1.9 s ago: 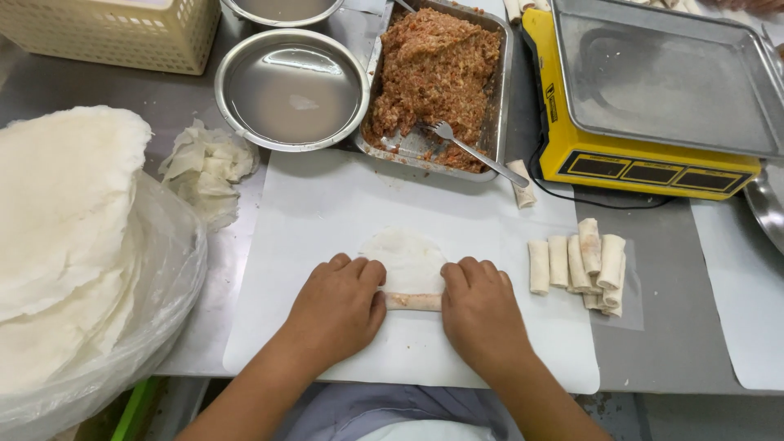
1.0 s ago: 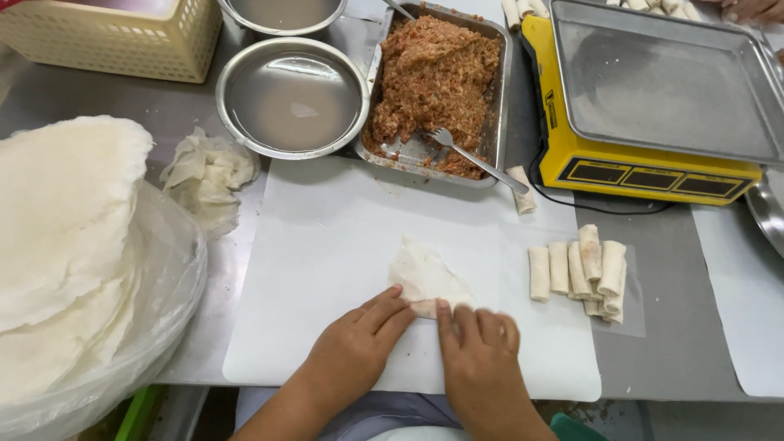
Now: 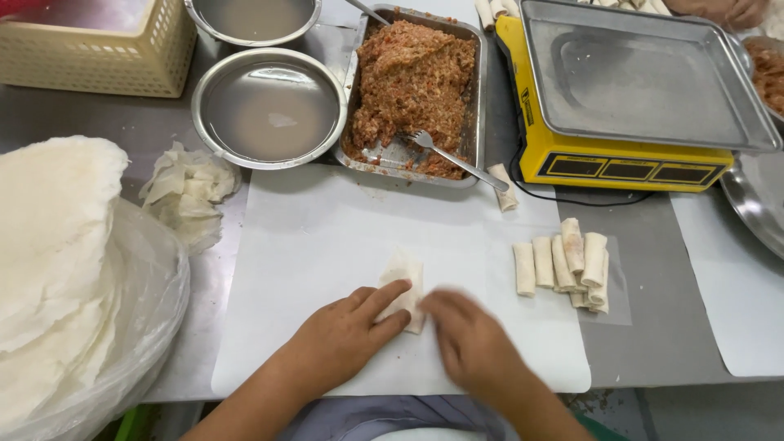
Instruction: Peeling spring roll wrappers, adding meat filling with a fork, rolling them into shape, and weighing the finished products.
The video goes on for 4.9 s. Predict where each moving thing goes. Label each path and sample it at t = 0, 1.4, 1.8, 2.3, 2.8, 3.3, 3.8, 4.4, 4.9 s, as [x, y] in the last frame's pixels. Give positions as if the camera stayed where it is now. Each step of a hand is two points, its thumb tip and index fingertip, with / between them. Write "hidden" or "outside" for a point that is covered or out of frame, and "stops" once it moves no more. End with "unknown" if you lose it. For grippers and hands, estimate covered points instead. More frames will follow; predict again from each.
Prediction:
spring roll: [405, 306] [408, 299] [406, 332] [402, 336] stops
left hand: [376, 332]/[401, 315] [401, 315]/[404, 302] [391, 351]/[399, 328] [383, 351]/[396, 331] [387, 353]/[389, 337] [380, 353]/[391, 348] [387, 350]/[385, 345] stops
right hand: [433, 327]/[414, 304] [416, 299]/[420, 286] [416, 306]/[417, 277] [384, 200]/[342, 175] [404, 182]/[348, 162] [408, 308]/[356, 286] [444, 315]/[374, 294] [440, 313]/[372, 301] [452, 336]/[402, 313]

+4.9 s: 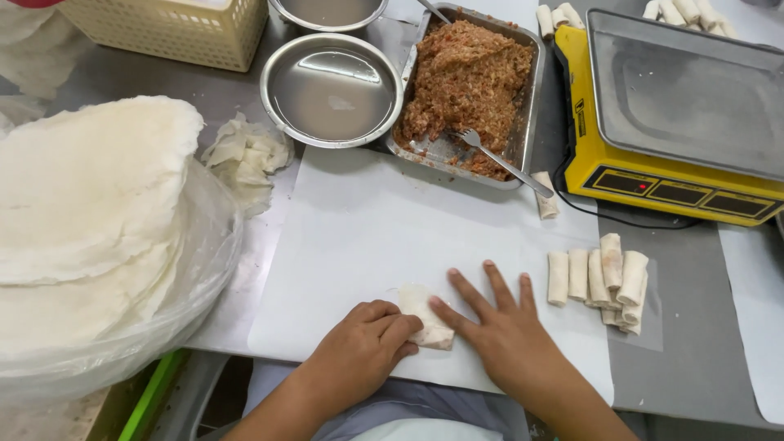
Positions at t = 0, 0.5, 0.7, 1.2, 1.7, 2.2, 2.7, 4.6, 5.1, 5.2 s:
spring roll: [430, 332] [425, 328] [426, 321] [425, 315] [427, 308] [425, 301] [426, 288] [653, 101] [623, 91] [638, 99]
left hand: [415, 342]/[416, 328] [416, 333]/[412, 326] [420, 325]/[418, 317] [411, 313]/[420, 305] [413, 310]/[413, 307] [409, 293]/[407, 292] [409, 293]/[421, 281] unknown
right hand: [478, 335]/[432, 306] [439, 331]/[433, 323] [440, 323]/[430, 315] [437, 320]/[435, 304] [439, 315]/[439, 304] [450, 294]/[450, 296] [438, 297]/[435, 281] [747, 110]/[716, 98] [622, 112]/[619, 89] [646, 115]/[637, 97]

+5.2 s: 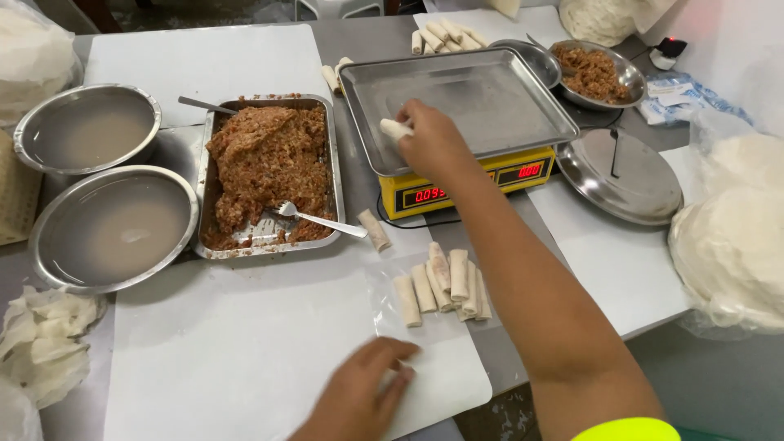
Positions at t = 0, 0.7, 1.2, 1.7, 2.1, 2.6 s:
spring roll: [396, 129] [422, 303] [427, 301] [423, 171] [401, 149] [404, 146]
pile of spring rolls with clear plastic sheet: [443, 287] [443, 287] [446, 287] [450, 164] [424, 140] [426, 137]
left hand: [410, 374]/[420, 357] [387, 296]/[378, 290] [403, 297]/[410, 273] [371, 169]/[362, 141] [354, 143]/[336, 138] [357, 136]/[355, 172]
right hand: [409, 138]/[399, 125] [449, 276]/[441, 263] [482, 275]/[488, 281] [508, 141]/[510, 156] [480, 104]/[490, 113] [474, 86]/[476, 110]

